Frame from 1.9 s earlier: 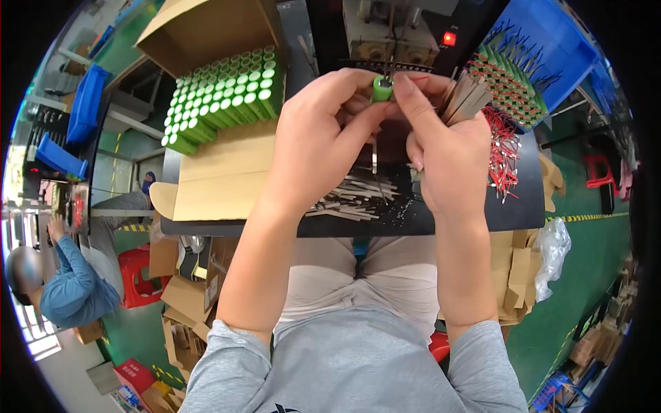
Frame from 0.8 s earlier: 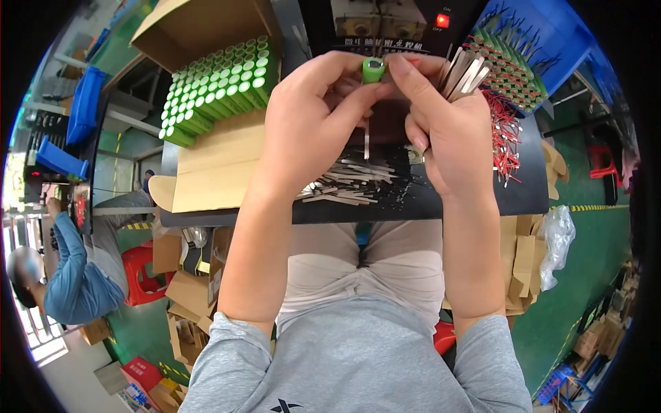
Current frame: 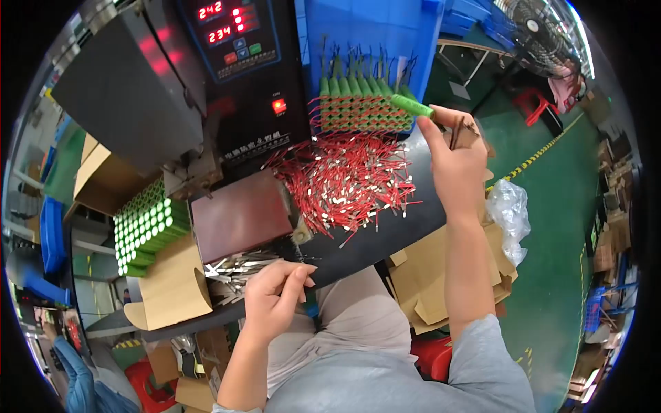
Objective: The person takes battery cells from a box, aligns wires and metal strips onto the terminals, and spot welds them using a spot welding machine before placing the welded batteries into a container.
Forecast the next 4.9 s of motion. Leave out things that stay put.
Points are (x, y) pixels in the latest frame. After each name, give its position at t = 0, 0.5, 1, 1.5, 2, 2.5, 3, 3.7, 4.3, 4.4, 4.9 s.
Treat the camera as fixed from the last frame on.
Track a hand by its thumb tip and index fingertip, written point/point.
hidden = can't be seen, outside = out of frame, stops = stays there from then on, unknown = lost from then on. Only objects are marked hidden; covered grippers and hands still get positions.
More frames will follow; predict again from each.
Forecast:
green battery cell: (412, 106) (397, 92) hidden hidden hidden hidden hidden hidden hidden hidden hidden
green battery cell: hidden hidden hidden (133, 276) (173, 256) (225, 198) (224, 197) (222, 196) (209, 247) (210, 243) (220, 202)
bundle of metal strips: (463, 132) (423, 113) (385, 180) (323, 200) (277, 175) (253, 172) (246, 167) (246, 171) (334, 211) (337, 213) (357, 206)
metal strip with black wire: hidden hidden hidden hidden (238, 192) (219, 196) (219, 193) (217, 196) (237, 252) (238, 240) (243, 243)
left hand: (299, 268)/(309, 269) (303, 273)/(305, 269) (148, 274)/(126, 260) (143, 283)/(129, 272) (164, 251)/(156, 249) (229, 211)/(214, 194) (234, 211)/(218, 192) (226, 209)/(220, 193) (223, 253)/(215, 220) (221, 246)/(214, 216) (230, 209)/(223, 191)
right hand: (418, 120)/(427, 110) (408, 106)/(409, 99) (366, 175)/(358, 188) (290, 206)/(291, 215) (246, 186)/(251, 211) (225, 188)/(231, 204) (221, 186)/(233, 204) (220, 192)/(228, 205) (321, 215)/(326, 204) (322, 214)/(329, 206) (329, 207)/(336, 204)

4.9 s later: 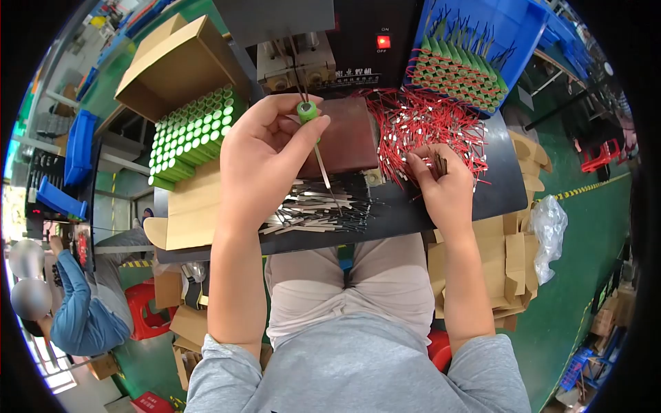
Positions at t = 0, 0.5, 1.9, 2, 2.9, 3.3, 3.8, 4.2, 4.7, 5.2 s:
green battery cell: (308, 114) (310, 114) (311, 108) (312, 108) (310, 108) (310, 110) (350, 193) (418, 246) (506, 80) hidden
bundle of metal strips: (439, 165) (444, 155) (386, 102) (385, 104) (385, 100) (388, 101) (441, 185) (485, 236) (516, 99) (516, 128)
metal strip with black wire: (321, 165) (318, 169) (317, 170) (318, 170) (318, 171) (318, 172) (338, 248) (376, 273) (502, 56) hidden
red wire with metal tab: hidden hidden (335, 90) (335, 91) (332, 94) (334, 95) (369, 188) hidden hidden hidden
left hand: (318, 123)/(313, 103) (318, 129)/(317, 107) (317, 126)/(308, 101) (316, 126)/(307, 101) (315, 123)/(310, 105) (315, 126)/(313, 109) (354, 211)/(355, 174) (381, 235)/(400, 236) (385, 227)/(390, 222) (386, 230)/(388, 224)
right hand: (412, 157)/(417, 157) (421, 146)/(419, 134) (322, 103)/(328, 96) (320, 101)/(327, 95) (319, 104)/(320, 103) (323, 107)/(323, 100) (372, 193)/(366, 167) (436, 244)/(435, 223) (506, 89)/(517, 82) (494, 113)/(485, 113)

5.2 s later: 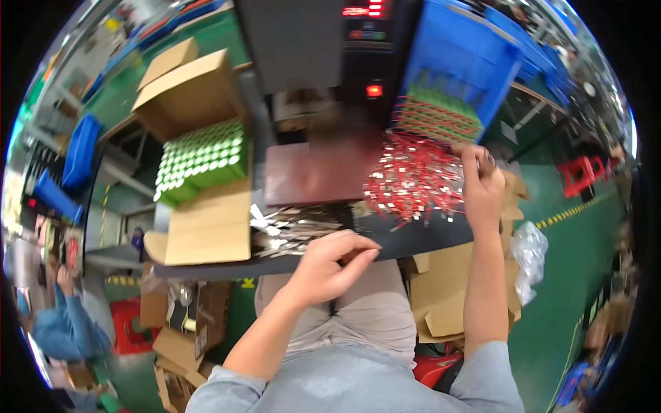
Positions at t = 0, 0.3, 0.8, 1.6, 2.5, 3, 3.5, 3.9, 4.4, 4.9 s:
green battery cell: hidden hidden hidden (259, 182) (307, 153) (311, 150) (313, 149) (312, 149) (308, 149) (303, 176)
bundle of metal strips: (485, 162) (406, 212) (398, 216) (403, 210) (414, 210) (368, 144) (346, 124) (346, 124) (349, 137) (395, 200)
metal strip with black wire: hidden hidden hidden hidden hidden (333, 147) (315, 144) (313, 145) (311, 148) (338, 179)
left hand: (371, 253)/(372, 248) (309, 239)/(311, 225) (195, 206)/(177, 189) (255, 179)/(250, 165) (309, 164)/(304, 153) (311, 165)/(307, 145) (314, 167)/(307, 145) (315, 166)/(305, 145) (310, 164)/(306, 148) (301, 190)/(300, 167)
right hand: (465, 151)/(459, 151) (390, 202)/(381, 211) (372, 210)/(364, 212) (378, 202)/(373, 202) (380, 204)/(375, 203) (342, 152)/(334, 169) (324, 142)/(328, 163) (322, 143)/(327, 162) (319, 146)/(319, 166) (381, 200)/(390, 189)

